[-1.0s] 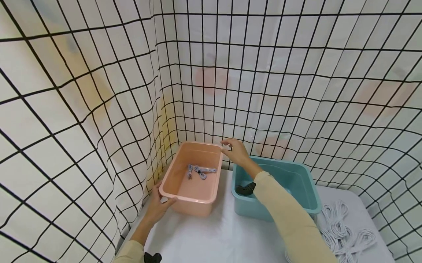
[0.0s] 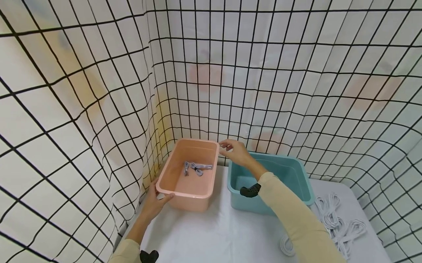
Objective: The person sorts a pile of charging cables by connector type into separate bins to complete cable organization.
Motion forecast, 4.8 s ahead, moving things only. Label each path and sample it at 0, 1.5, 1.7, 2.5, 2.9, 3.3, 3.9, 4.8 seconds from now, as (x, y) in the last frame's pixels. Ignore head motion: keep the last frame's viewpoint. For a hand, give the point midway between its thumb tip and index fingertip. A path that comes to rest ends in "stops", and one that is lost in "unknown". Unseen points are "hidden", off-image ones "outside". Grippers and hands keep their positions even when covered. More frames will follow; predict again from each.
left hand: (170, 184) (192, 168) (195, 167) (209, 168) (213, 169) (222, 170) (231, 172) (243, 178)
right hand: (223, 147) (248, 147) (250, 147) (260, 151) (267, 151) (271, 154) (279, 158) (288, 170)

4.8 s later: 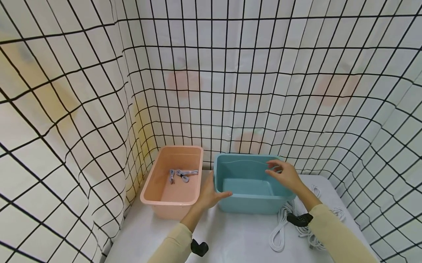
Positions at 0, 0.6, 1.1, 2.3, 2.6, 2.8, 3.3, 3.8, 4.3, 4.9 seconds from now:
white coiled cable: (280, 227) (280, 227) (280, 227) (280, 227) (280, 227) (280, 227) (282, 228) (287, 230) (291, 233) (294, 233)
right hand: (269, 167) (273, 172) (280, 176) (287, 213) (284, 230) (282, 237) (287, 236) (294, 235) (301, 239) (306, 238)

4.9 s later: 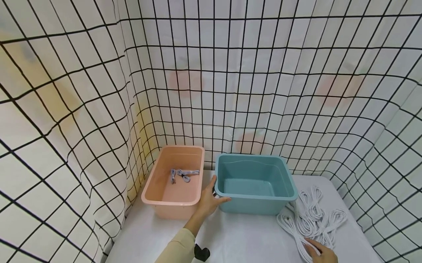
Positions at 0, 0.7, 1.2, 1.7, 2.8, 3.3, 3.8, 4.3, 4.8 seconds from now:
white coiled cable: (295, 235) (291, 232) (288, 226) (288, 215) (280, 184) (272, 170) (263, 157) (247, 185) (247, 185)
right hand: (307, 239) (302, 233) (300, 224) (301, 213) (292, 181) (284, 167) (274, 154) (273, 142) (274, 151)

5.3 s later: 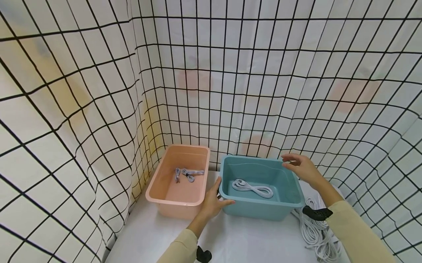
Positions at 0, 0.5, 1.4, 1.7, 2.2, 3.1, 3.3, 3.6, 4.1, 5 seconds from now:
white coiled cable: (309, 227) (309, 227) (309, 227) (309, 227) (309, 227) (309, 227) (305, 224) (305, 224) (307, 223) (318, 215)
right hand: (284, 160) (289, 163) (305, 176) (310, 182) (314, 200) (310, 224) (311, 225) (311, 225) (313, 223) (327, 213)

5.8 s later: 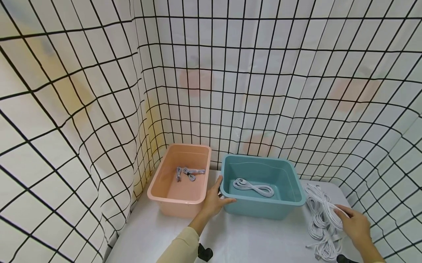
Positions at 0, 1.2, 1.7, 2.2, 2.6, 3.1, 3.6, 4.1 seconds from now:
white coiled cable: (325, 205) (316, 181) (296, 166) (281, 163) (268, 164) (258, 183) stops
right hand: (339, 205) (328, 182) (307, 165) (290, 160) (279, 153) (279, 157) (282, 160) (287, 162)

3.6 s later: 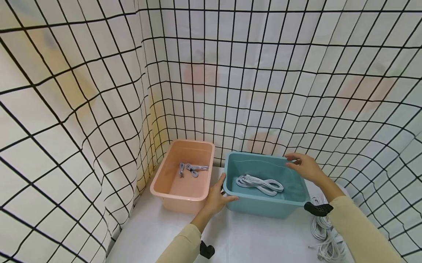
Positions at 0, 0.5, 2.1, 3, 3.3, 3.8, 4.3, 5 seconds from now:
white coiled cable: (322, 216) (322, 216) (322, 216) (322, 216) (328, 209) (327, 209) (329, 209) (334, 199)
right hand: (287, 159) (292, 162) (323, 197) (333, 216) (334, 216) (335, 219) (336, 216) (341, 207)

